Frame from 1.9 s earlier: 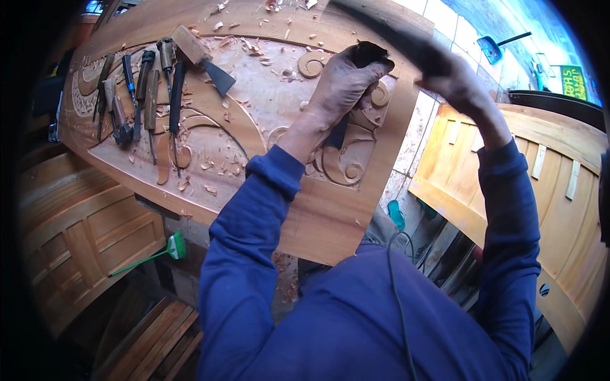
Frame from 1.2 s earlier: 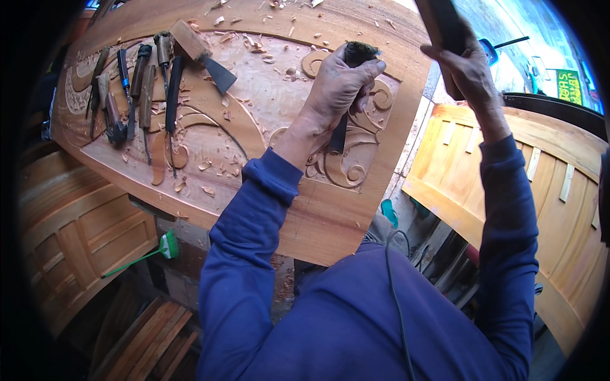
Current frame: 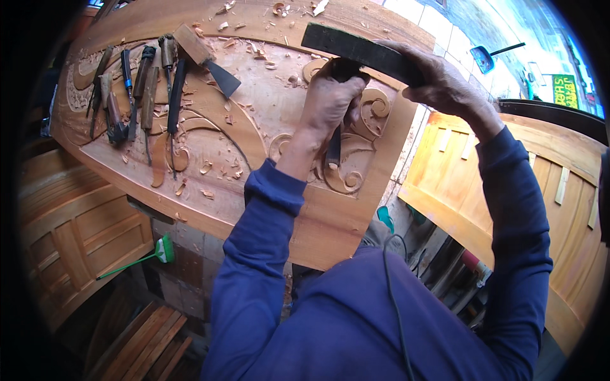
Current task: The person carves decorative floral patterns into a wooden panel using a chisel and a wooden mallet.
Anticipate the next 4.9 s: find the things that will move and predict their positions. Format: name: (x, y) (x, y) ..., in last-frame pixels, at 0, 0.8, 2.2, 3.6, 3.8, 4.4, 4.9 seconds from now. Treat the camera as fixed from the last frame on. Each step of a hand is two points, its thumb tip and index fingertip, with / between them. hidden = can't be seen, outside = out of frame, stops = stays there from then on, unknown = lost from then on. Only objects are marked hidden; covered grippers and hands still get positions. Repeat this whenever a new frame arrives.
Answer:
wooden-handled flat chisel: (339, 112) (347, 95) (345, 109) (333, 114) (330, 117) (329, 116) (255, 174)
dark wooden block mallet: (367, 54) (476, 76) (379, 54) (371, 21) (342, 55) (393, 23) (446, 99)
left hand: (368, 77)/(363, 78) (382, 50)/(375, 59) (382, 78)/(375, 79) (356, 74)/(354, 79) (353, 79)/(351, 85) (349, 77)/(348, 82) (230, 146)/(250, 154)
right hand: (411, 92)/(383, 44) (453, 97)/(465, 73) (409, 92)/(398, 50) (385, 62)/(370, 21) (377, 82)/(353, 42) (366, 35)/outside (419, 132)/(444, 95)

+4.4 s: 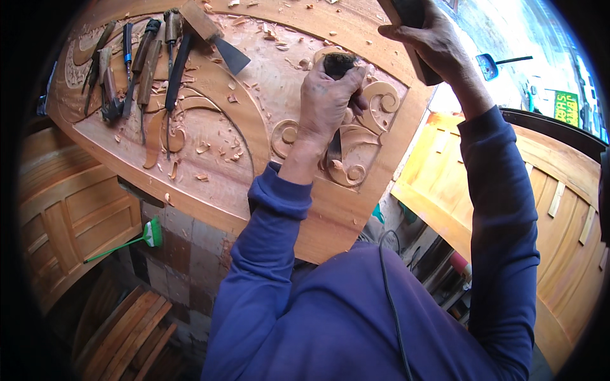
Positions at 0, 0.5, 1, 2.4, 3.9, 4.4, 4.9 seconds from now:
wooden-handled flat chisel: (337, 107) (259, 160) (279, 179) (410, 123) (403, 120) (396, 117) (410, 124)
dark wooden block mallet: (412, 21) (456, 102) (449, 199) (476, 143) (473, 103) (451, 95) (467, 95)
left hand: (362, 69)/(360, 74) (233, 128)/(254, 138) (303, 171)/(276, 148) (456, 124)/(444, 93) (447, 122)/(432, 88) (438, 115)/(421, 85) (453, 121)/(438, 87)
right hand: (384, 29)/outside (426, 132)/(454, 98) (434, 211)/(446, 193) (466, 159)/(474, 143) (450, 124)/(465, 102) (440, 127)/(450, 93) (454, 121)/(465, 96)

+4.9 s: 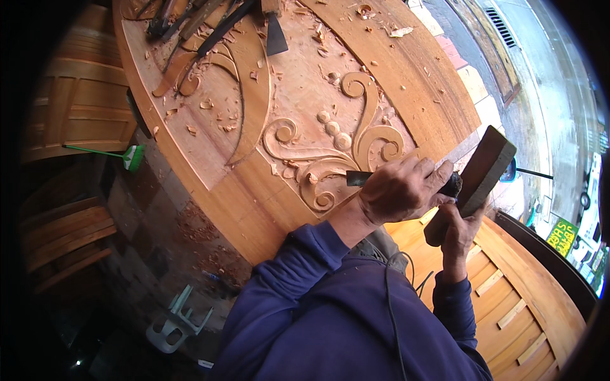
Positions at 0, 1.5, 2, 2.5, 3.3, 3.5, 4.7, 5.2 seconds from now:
wooden-handled flat chisel: (404, 181) (394, 163) (388, 155) (381, 154) (396, 163) (387, 154) (377, 140) (374, 140)
dark wooden block mallet: (474, 183) (467, 164) (471, 151) (447, 137) (485, 159) (488, 158) (460, 100) (476, 92)
left hand: (446, 198)/(449, 160) (441, 176)/(433, 137) (435, 165)/(421, 126) (424, 154)/(410, 122) (445, 174)/(437, 136) (435, 160)/(423, 123) (427, 133)/(405, 101) (417, 129)/(395, 99)
right hand: (448, 200)/(471, 183) (439, 186)/(462, 160) (450, 177)/(471, 148) (433, 171)/(453, 131) (462, 182)/(487, 155) (465, 179)/(489, 154) (447, 137)/(458, 98) (448, 129)/(455, 97)

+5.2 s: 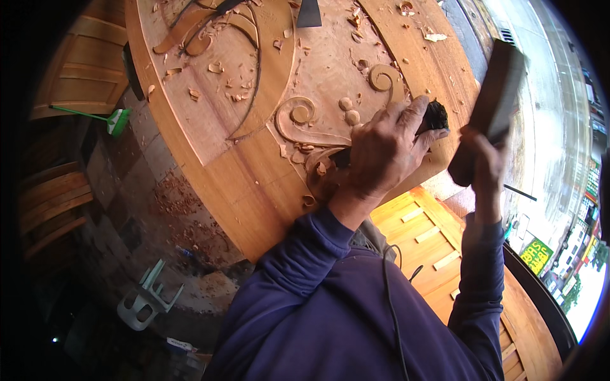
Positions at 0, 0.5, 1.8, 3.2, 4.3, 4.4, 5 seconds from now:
wooden-handled flat chisel: (391, 137) (383, 138) (264, 208) (312, 267) (418, 206) (418, 204) (416, 190)
dark wooden block mallet: (489, 110) (451, 100) (429, 98) stops
left hand: (436, 135)/(421, 102) (428, 132)/(410, 102) (301, 230)/(318, 184) (302, 251)/(343, 247) (471, 173)/(458, 193) (473, 172)/(459, 194) (468, 199)/(464, 211)
right hand: (459, 140)/(470, 110) (445, 140)/(455, 99) (424, 172)/(462, 162) (316, 294)/(326, 264) (454, 239)/(457, 225) (457, 237)/(459, 224) (457, 211)/(459, 208)

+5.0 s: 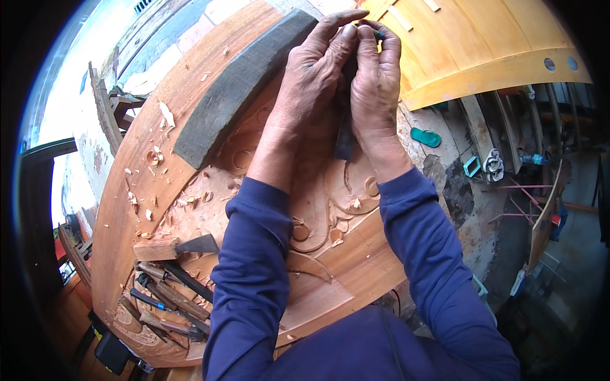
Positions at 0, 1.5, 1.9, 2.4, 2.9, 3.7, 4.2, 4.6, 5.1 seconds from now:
wooden-handled flat chisel: (354, 93) (334, 106) (341, 110) (322, 114) (305, 136) (297, 144) (393, 109) (454, 183) (395, 285)
left hand: (346, 23)/(364, 20) (316, 26)/(331, 32) (319, 33)/(327, 42) (297, 50)/(308, 45) (260, 68)/(275, 74) (236, 88)/(252, 92) (228, 70)/(259, 73) (248, 75)/(267, 69) (427, 281)/(413, 248)
right hand: (368, 33)/(362, 25) (342, 44)/(329, 36) (354, 43)/(338, 47) (317, 54)/(307, 41) (292, 76)/(278, 67) (266, 93)/(257, 84) (421, 44)/(379, 26) (490, 197)/(512, 157) (398, 156)/(373, 85)

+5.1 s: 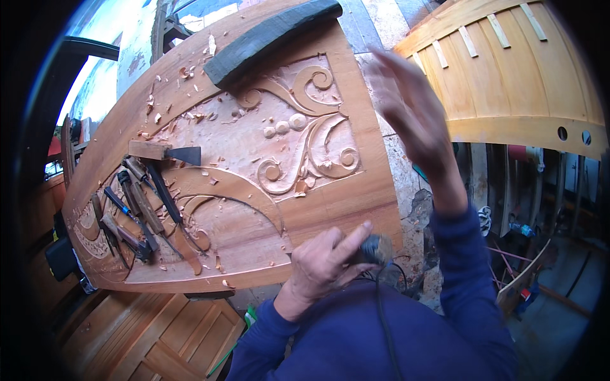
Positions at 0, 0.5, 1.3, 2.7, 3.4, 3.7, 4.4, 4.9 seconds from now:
wooden-handled flat chisel: (343, 252) (347, 260) (405, 183) (401, 184) (390, 191) (388, 191) (384, 194) (329, 248)
dark wooden block mallet: (270, 42) (287, 43) (487, 216) (454, 211) (452, 235) (450, 243) (428, 246) (416, 226)
left hand: (375, 265)/(371, 219) (383, 286)/(394, 245) (452, 211)/(436, 176) (436, 211)/(431, 180) (424, 224)/(423, 193) (422, 223)/(423, 194) (412, 230)/(418, 200) (358, 284)/(383, 245)
right hand: (374, 109)/(373, 59) (299, 49)/(292, 20) (473, 224)/(486, 208) (422, 228)/(457, 212) (415, 241)/(449, 230) (416, 241)/(446, 235) (394, 246)/(435, 239) (380, 244)/(424, 222)

